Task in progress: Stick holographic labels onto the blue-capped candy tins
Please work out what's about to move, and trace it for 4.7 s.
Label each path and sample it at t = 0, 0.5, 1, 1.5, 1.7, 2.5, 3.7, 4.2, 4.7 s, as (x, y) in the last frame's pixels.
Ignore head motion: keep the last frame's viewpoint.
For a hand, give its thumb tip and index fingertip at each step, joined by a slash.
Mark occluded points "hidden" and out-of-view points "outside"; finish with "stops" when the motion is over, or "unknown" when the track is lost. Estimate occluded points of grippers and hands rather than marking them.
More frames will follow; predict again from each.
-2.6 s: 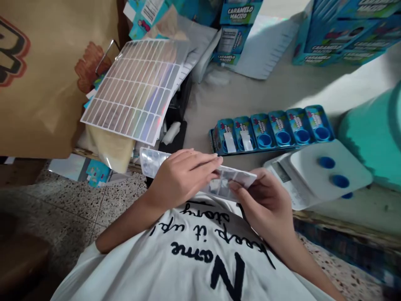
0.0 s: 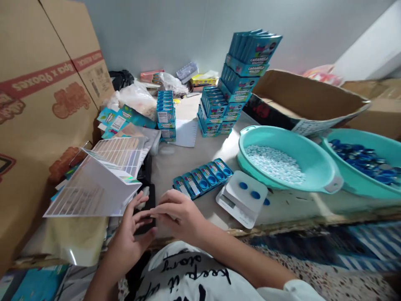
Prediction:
small holographic label: (148, 213) (169, 204) (198, 206) (209, 195) (209, 201) (207, 192) (206, 188) (203, 187) (200, 186)
left hand: (155, 225)/(143, 195) (169, 209)/(169, 205) (192, 202)/(192, 207) (210, 189)/(208, 195) (214, 196)/(213, 202) (211, 184)/(205, 191) (208, 176)/(203, 178) unknown
right hand: (157, 213)/(149, 218) (180, 201)/(178, 202) (217, 208)/(217, 203) (219, 198)/(215, 195) (214, 199)/(209, 199) (217, 194)/(207, 193) (213, 189)/(219, 195) unknown

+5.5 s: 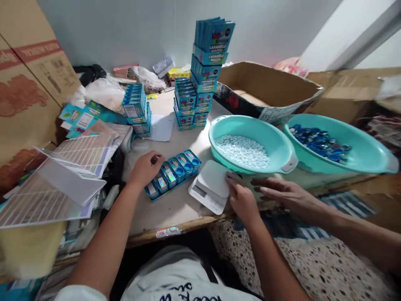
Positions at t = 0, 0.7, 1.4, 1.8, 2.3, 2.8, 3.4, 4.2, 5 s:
folded holographic label sheet: (74, 177) (74, 177) (58, 153) (75, 162) (75, 166) (79, 179) (146, 221) (171, 207) (191, 205)
small holographic label: hidden hidden hidden hidden hidden hidden hidden (202, 218) (172, 186)
left hand: (162, 157)/(162, 160) (94, 200)/(80, 184) (86, 175)/(74, 175) (77, 189)/(73, 190) (62, 197)/(60, 196) (79, 239)/(75, 235) (155, 211)/(169, 202) (193, 230)/(198, 227) (166, 184)/(158, 172)

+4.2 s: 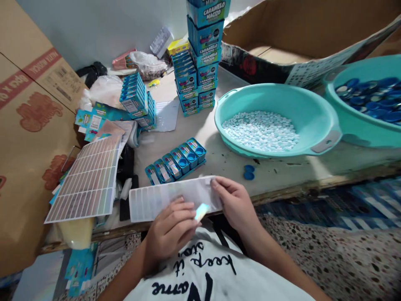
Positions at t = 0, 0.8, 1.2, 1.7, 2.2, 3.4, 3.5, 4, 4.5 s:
folded holographic label sheet: (175, 199) (200, 195) (202, 196) (202, 196) (202, 196) (202, 196) (202, 196) (202, 196) (222, 190)
small holographic label: (202, 212) (171, 181) (168, 199) (165, 176) (178, 178) (184, 162) (184, 161) (185, 161) (182, 160)
left hand: (193, 223)/(196, 221) (164, 180)/(156, 168) (165, 203)/(167, 196) (165, 185)/(169, 180) (173, 171)/(174, 183) (182, 155)/(177, 158) (182, 154)/(177, 158) (182, 155)/(180, 140) (200, 198)/(207, 190)
right hand: (211, 180)/(207, 183) (237, 185)/(229, 178) (175, 205)/(164, 194) (170, 172)/(174, 171) (187, 169)/(199, 160) (194, 169)/(193, 168) (195, 170)/(194, 168) (195, 171)/(191, 172) (217, 199)/(213, 184)

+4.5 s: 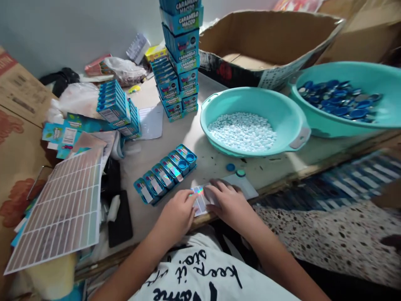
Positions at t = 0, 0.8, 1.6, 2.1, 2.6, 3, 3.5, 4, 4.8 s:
small holographic label: hidden hidden hidden hidden (202, 188) (203, 190) (203, 188) (201, 187) (182, 175)
left hand: (196, 208)/(202, 197) (202, 197)/(205, 191) (201, 192)/(203, 189) (200, 192)/(201, 190) (199, 192)/(199, 187) (202, 194)/(203, 193) (201, 192)/(202, 189) (214, 212)/(213, 216) (177, 194)/(166, 190)
right hand: (213, 204)/(206, 189) (209, 205)/(205, 189) (209, 205)/(204, 189) (210, 201)/(205, 189) (206, 190)/(203, 188) (209, 190)/(208, 196) (208, 188)/(207, 195) (207, 187)/(204, 190) (189, 192)/(185, 173)

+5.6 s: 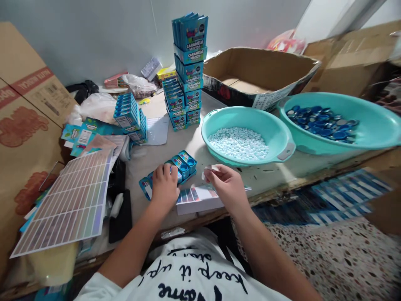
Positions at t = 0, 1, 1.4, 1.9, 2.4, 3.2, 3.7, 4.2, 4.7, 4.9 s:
folded holographic label sheet: (206, 197) (206, 197) (206, 197) (206, 197) (217, 197) (216, 196) (213, 195) (213, 196) (210, 194) (208, 195)
small holographic label: (207, 174) (187, 164) (186, 165) (185, 166) stops
small holographic label: hidden hidden hidden hidden hidden hidden hidden (198, 205) (194, 197) (193, 193)
left hand: (178, 182)/(176, 172) (182, 156)/(181, 159) (180, 159)/(181, 162) (183, 166)/(188, 164) (198, 195)/(199, 189) (201, 198)/(200, 199) (201, 202)/(203, 207) (200, 202)/(203, 204) (196, 204)/(193, 189) (191, 199)/(182, 170)
right hand: (203, 169)/(207, 176) (189, 167)/(187, 158) (189, 171)/(193, 173) (194, 176)/(200, 178) (203, 193)/(201, 191) (217, 201)/(209, 192) (216, 192)/(206, 182) (218, 187)/(214, 177) (210, 186)/(204, 178) (201, 192)/(195, 179)

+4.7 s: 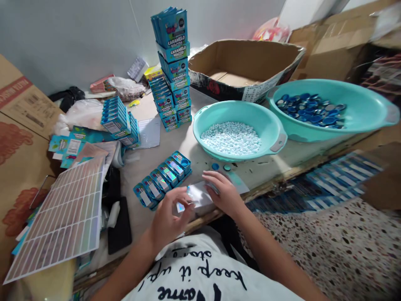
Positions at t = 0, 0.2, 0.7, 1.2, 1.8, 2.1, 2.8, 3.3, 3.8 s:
small holographic label: (189, 200) (187, 197) (183, 200) (191, 183) (194, 186) (191, 195) (188, 159) (189, 159) (185, 160)
left hand: (191, 207)/(187, 192) (185, 203)/(174, 174) (182, 205)/(179, 181) (181, 188)/(181, 190) (189, 189)/(188, 190) (188, 190)/(182, 191) (188, 156)/(185, 161) (186, 157)/(183, 149) (176, 151)/(176, 148)
right hand: (206, 186)/(200, 178) (195, 195)/(189, 181) (185, 203)/(181, 204) (199, 183)/(201, 181) (202, 187)/(203, 181) (210, 183)/(205, 165) (190, 160)/(189, 161) (192, 164)/(191, 159) (192, 166)/(195, 161)

